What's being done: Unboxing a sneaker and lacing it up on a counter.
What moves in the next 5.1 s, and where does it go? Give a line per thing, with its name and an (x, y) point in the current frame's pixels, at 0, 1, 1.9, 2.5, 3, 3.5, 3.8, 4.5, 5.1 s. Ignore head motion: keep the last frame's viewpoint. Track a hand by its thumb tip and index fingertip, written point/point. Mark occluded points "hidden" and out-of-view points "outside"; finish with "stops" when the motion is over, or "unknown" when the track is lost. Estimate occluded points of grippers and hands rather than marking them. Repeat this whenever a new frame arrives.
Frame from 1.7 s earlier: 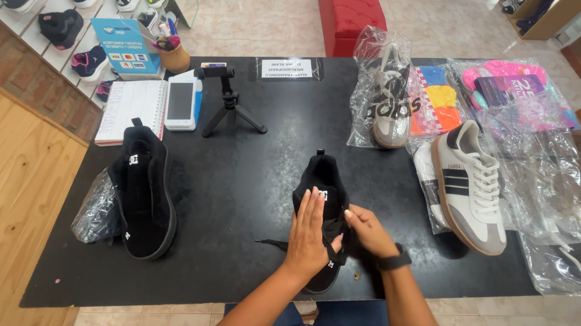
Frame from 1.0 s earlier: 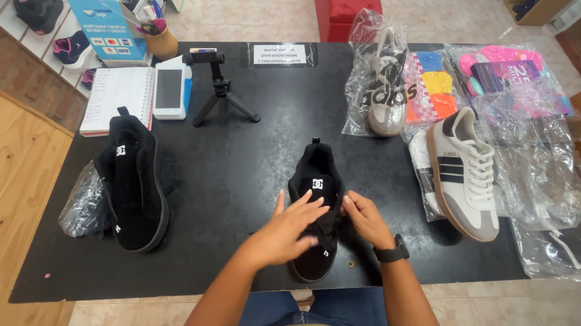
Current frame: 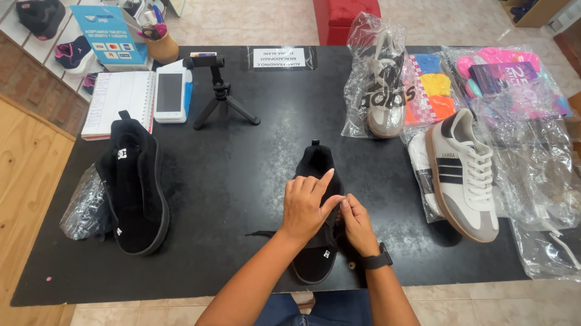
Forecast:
left hand: (343, 198)/(331, 171) (345, 198)/(331, 168) (339, 194)/(334, 195) (335, 198)/(329, 200) stops

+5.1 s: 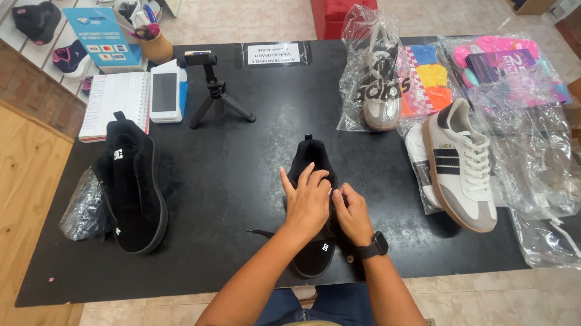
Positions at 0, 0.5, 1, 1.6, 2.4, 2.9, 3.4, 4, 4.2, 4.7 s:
black DC sneaker: (314, 206) (313, 207) (313, 209) (313, 209) (310, 210) (312, 199) (314, 195) stops
black shoelace: (329, 226) (327, 229) (318, 225) (307, 228) (309, 221) (304, 212) (305, 209) (308, 212) (307, 211) (311, 209)
left hand: (329, 190)/(326, 192) (335, 185)/(326, 191) (298, 183)/(303, 176) (290, 258)/(281, 255) (299, 206)/(287, 225) (302, 195)/(301, 206) (298, 202)/(288, 219) (309, 252)/(288, 262) (294, 217)/(279, 229) (282, 198)/(276, 207)
right hand: (337, 189)/(338, 202) (336, 188)/(340, 204) (375, 200)/(366, 209) (327, 271)/(337, 273) (313, 143)/(312, 122) (293, 242)/(293, 181) (299, 239)/(300, 179) (300, 230)/(313, 170) (299, 233)/(315, 167) (298, 232)/(320, 163)

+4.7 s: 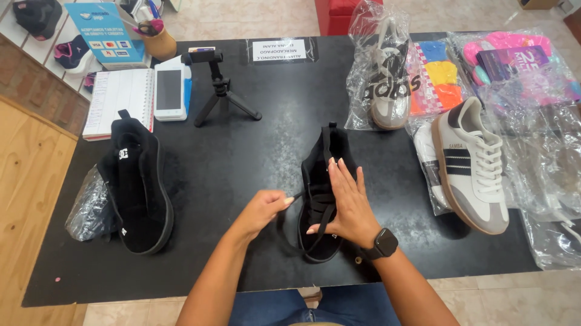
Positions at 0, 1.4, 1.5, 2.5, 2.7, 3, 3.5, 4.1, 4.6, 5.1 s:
black shoelace: (320, 211) (316, 216) (320, 214) (333, 212) (333, 210) (334, 209) (335, 212) (335, 213) (329, 214) (325, 217)
left hand: (290, 198)/(284, 208) (267, 200)/(260, 194) (267, 200)/(255, 182) (347, 216)/(317, 175) (347, 224)/(318, 174) (342, 216)/(318, 174) (346, 216)/(319, 172) (345, 214)/(317, 172) (335, 231)/(304, 186) (317, 267)/(304, 269)
right hand: (307, 233)/(330, 165) (317, 199)/(317, 174) (347, 185)/(346, 172) (339, 229)/(342, 228) (349, 216)/(346, 214) (345, 194)/(350, 204) (357, 246)/(365, 252) (350, 197)/(358, 210) (411, 215)/(398, 224) (335, 285)/(337, 283)

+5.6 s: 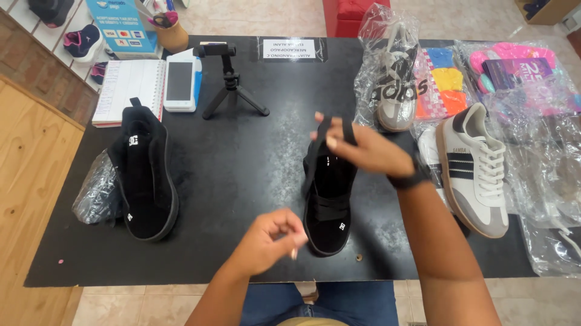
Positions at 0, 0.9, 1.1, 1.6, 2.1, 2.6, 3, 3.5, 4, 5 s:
black shoelace: (329, 196) (322, 200) (322, 203) (322, 204) (319, 206) (321, 205) (321, 204) (320, 204) (311, 205) (314, 210)
left hand: (306, 237)/(299, 241) (319, 202)/(318, 198) (321, 200)/(318, 200) (323, 207)/(316, 206) (318, 195)/(302, 203) (311, 200)/(307, 207) (306, 207)/(288, 221) (313, 198)/(291, 205) (272, 199)/(264, 198) (288, 187)/(285, 193)
right hand: (328, 144)/(319, 146) (307, 235)/(316, 175) (306, 224)/(312, 176) (303, 220)/(307, 180) (304, 222)/(314, 176) (302, 218)/(340, 170) (304, 217)/(343, 172) (304, 216)/(345, 171) (309, 217)/(348, 168) (305, 218)/(338, 170)

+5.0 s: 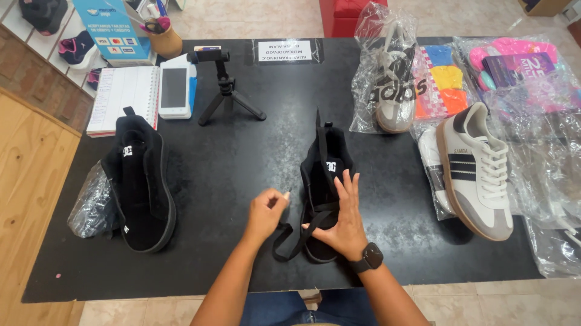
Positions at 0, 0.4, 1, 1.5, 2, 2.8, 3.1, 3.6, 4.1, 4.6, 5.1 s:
black shoelace: (313, 217) (329, 209) (330, 211) (333, 213) (334, 212) (334, 215) (334, 216) (340, 215) (336, 216) stops
left hand: (287, 194)/(283, 200) (337, 233)/(311, 185) (343, 224)/(318, 184) (344, 224)/(317, 183) (342, 224)/(317, 183) (342, 225)/(318, 186) (344, 224)/(317, 186) (346, 223)/(318, 185) (344, 224)/(317, 186) (345, 223)/(317, 186) (345, 227)/(312, 182)
right hand: (304, 226)/(336, 177) (355, 208)/(358, 194) (343, 209)/(347, 208) (344, 202)/(353, 208) (345, 199)/(352, 209) (347, 202)/(357, 210) (346, 204)/(361, 213) (390, 247)/(404, 261) (342, 201)/(353, 204) (352, 208)/(358, 217) (376, 193)/(371, 195)

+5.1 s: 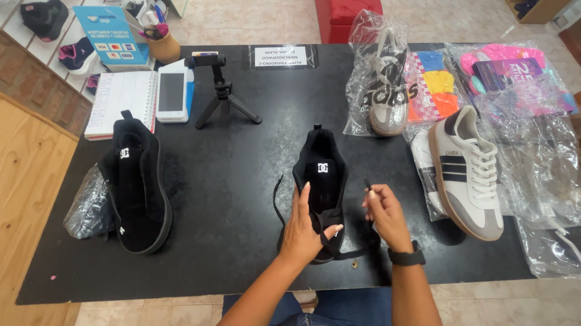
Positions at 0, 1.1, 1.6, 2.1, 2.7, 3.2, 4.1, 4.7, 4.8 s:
black shoelace: (330, 220) (307, 201) (321, 206) (324, 209) (325, 204) (321, 204) (322, 207) stops
left hand: (339, 228)/(306, 184) (303, 301)/(300, 297) (302, 244)/(305, 237) (316, 219)/(312, 212) (325, 220)/(315, 222) (314, 219)/(311, 224) (313, 223)/(300, 234) (307, 197)/(290, 215) (312, 199)/(299, 216)
right hand: (369, 195)/(365, 197) (313, 213)/(305, 202) (314, 140)/(319, 117) (299, 253)/(334, 198) (314, 226)/(350, 183) (310, 224)/(348, 185) (311, 224)/(346, 186) stops

